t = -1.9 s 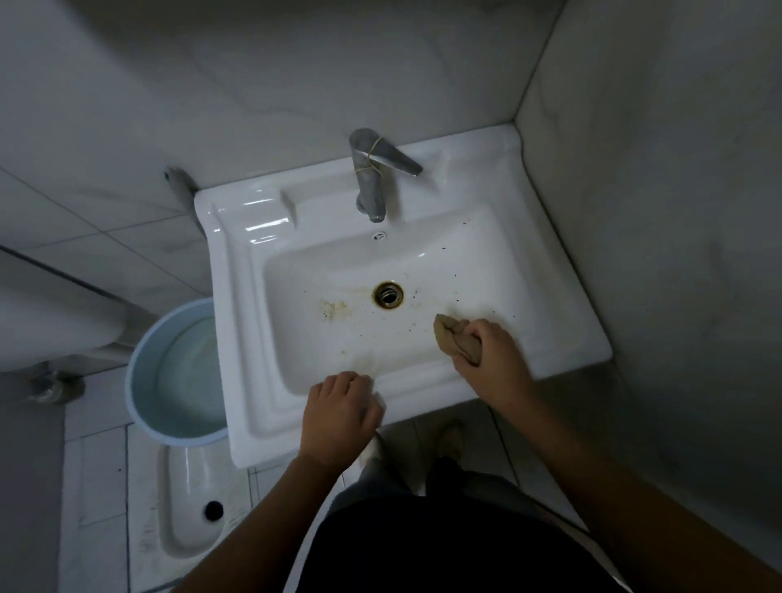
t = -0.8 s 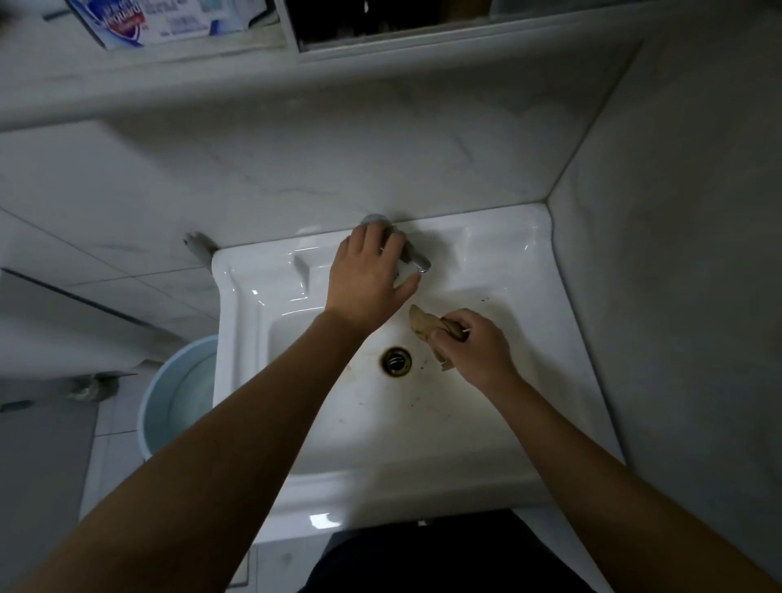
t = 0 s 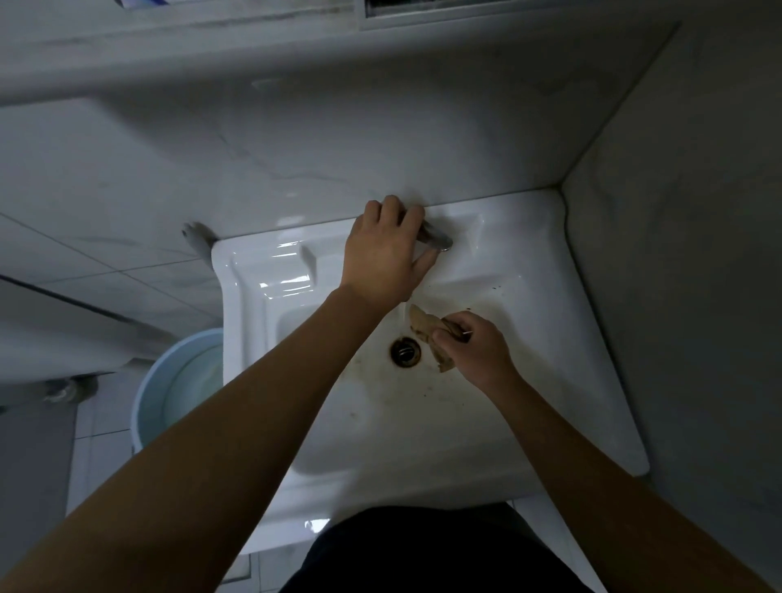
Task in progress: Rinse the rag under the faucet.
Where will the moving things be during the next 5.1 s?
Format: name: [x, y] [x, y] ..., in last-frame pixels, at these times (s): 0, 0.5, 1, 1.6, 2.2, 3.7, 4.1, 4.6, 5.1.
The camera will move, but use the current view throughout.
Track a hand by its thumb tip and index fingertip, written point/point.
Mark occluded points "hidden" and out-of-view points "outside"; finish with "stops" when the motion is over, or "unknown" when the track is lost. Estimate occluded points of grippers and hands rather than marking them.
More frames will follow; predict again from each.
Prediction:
brown rag: [433, 330] [389, 328] [392, 322] [397, 326] [408, 335] [403, 332] [404, 337] [401, 330] [407, 337]
left hand: [430, 244]/[412, 221] [371, 331]/[370, 343] [369, 310]/[373, 317] [375, 302]/[393, 319] [352, 334]/[363, 342] [395, 299]/[401, 314] [383, 318]/[373, 333] [381, 306]/[391, 323] [389, 299]/[401, 309]
right hand: [437, 332]/[439, 325] [401, 309]/[397, 308] [423, 298]/[422, 306] [400, 302]/[392, 303] [447, 322]/[440, 316] [419, 295]/[417, 298] [414, 290]/[409, 307] [403, 309]/[390, 316] [409, 302]/[401, 317]

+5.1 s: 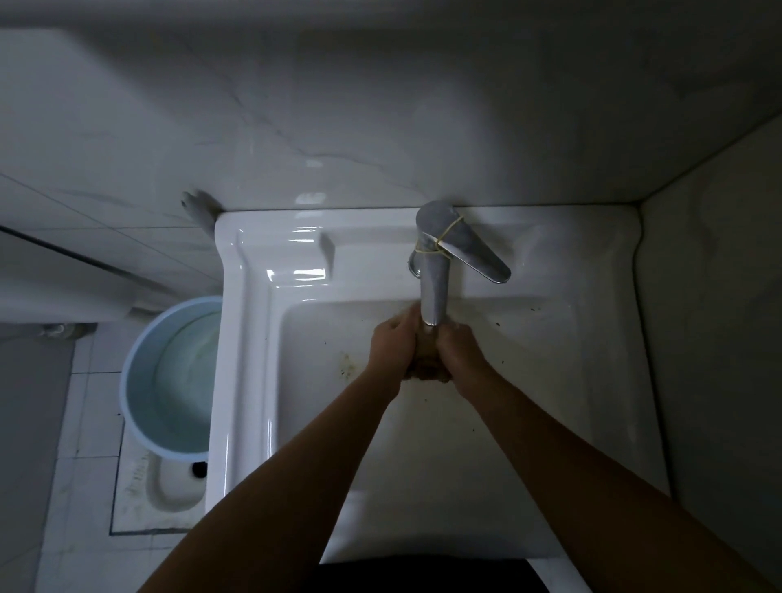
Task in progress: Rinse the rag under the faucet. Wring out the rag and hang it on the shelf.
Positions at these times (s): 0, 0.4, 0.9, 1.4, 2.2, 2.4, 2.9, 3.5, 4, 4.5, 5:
brown rag: [426, 357] [428, 354] [423, 345] [419, 354] [364, 420] [355, 439] [373, 459] [409, 446] [413, 412] [426, 449] [393, 393]
left hand: [413, 310]/[425, 325] [404, 306]/[420, 325] [414, 338]/[412, 328] [417, 328]/[421, 327] [350, 383]/[374, 397] [341, 395]/[369, 415] [341, 379]/[382, 414] [386, 392]/[406, 405] [370, 398]/[387, 349] [413, 408]/[430, 381] [380, 418]/[368, 411]
right hand: [434, 316]/[423, 330] [434, 313]/[424, 326] [437, 329]/[433, 332] [462, 319]/[453, 316] [502, 284]/[491, 305] [502, 281]/[490, 299] [445, 375]/[419, 404] [375, 443]/[377, 459] [395, 443]/[395, 433] [399, 486]/[412, 475] [400, 417]/[404, 384]

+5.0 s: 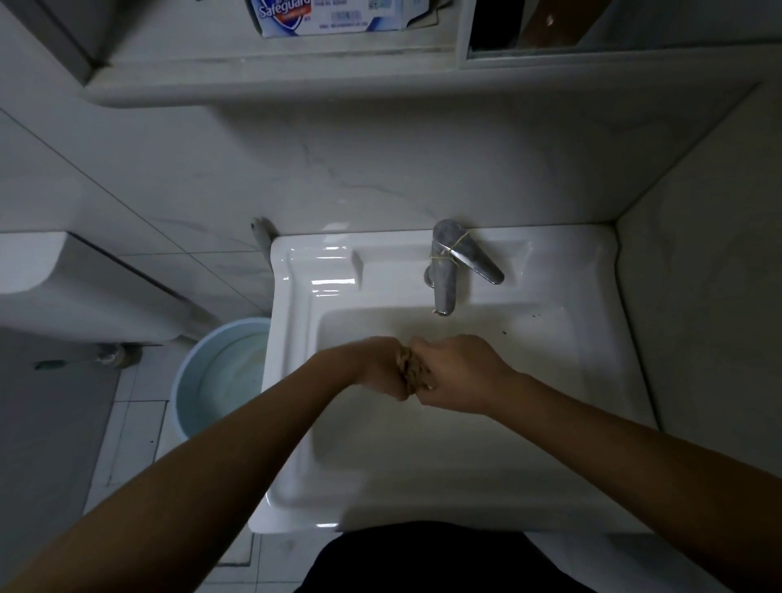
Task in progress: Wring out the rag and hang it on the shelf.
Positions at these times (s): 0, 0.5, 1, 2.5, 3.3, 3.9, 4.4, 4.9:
brown rag: [413, 369] [423, 367] [422, 368] [441, 390] [443, 412] [404, 373] [387, 323] [404, 289]
left hand: [403, 392]/[393, 387] [417, 365]/[416, 345] [419, 378]/[400, 386] [438, 422]/[417, 419] [419, 402]/[436, 420] [365, 357]/[387, 367] [314, 299]/[323, 315] [271, 258]/[281, 260]
right hand: [419, 387]/[422, 361] [406, 362]/[424, 380] [425, 376]/[443, 372] [443, 397]/[466, 388] [437, 448]/[453, 433] [405, 364]/[408, 361] [419, 325]/[435, 317] [502, 258]/[508, 262]

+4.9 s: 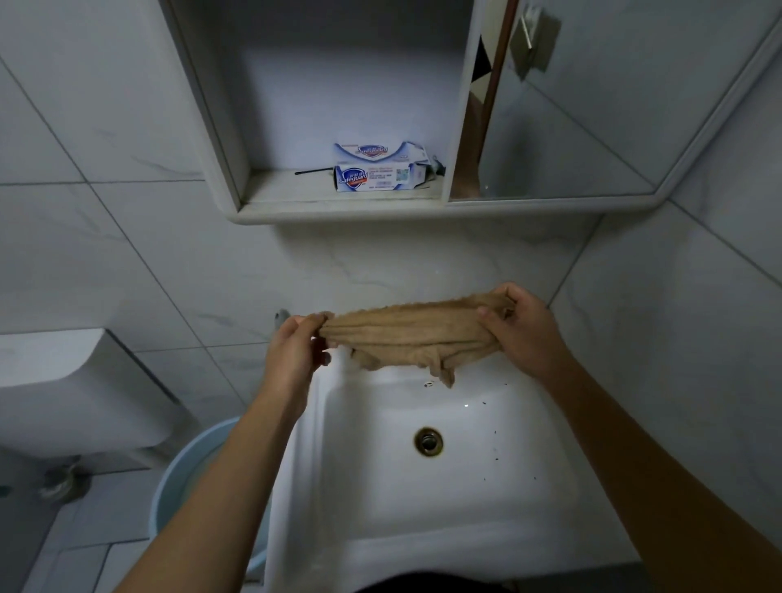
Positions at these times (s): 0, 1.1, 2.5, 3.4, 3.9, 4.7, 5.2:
brown rag: [418, 334] [420, 421] outside outside outside outside outside
left hand: [323, 318]/[328, 320] [363, 396]/[350, 390] outside unknown
right hand: [480, 308]/[484, 310] [474, 370]/[477, 374] outside outside outside outside outside

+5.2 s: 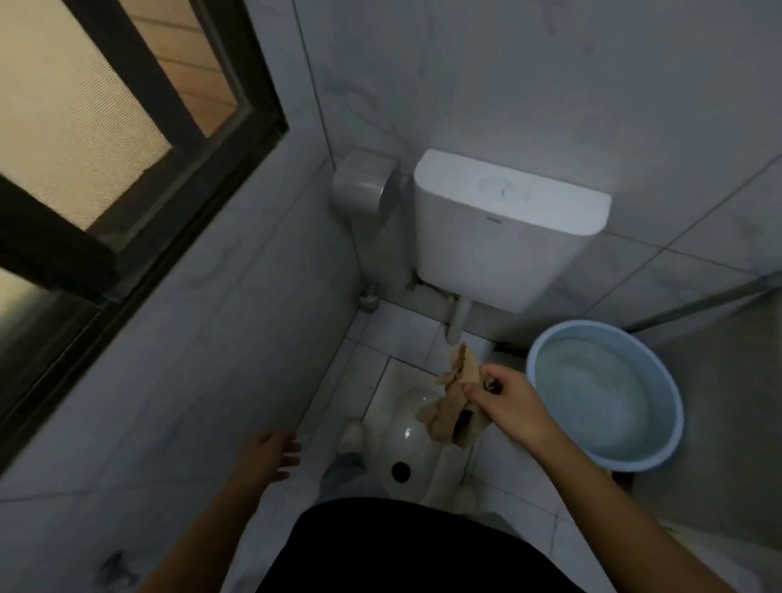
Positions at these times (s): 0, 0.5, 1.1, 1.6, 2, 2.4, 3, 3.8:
brown rag: [456, 399] [461, 220] outside hidden hidden hidden hidden hidden
left hand: [286, 437]/[298, 444] [440, 180]/[444, 179] outside unknown
right hand: [466, 386]/[471, 395] [494, 187]/[492, 192] unknown

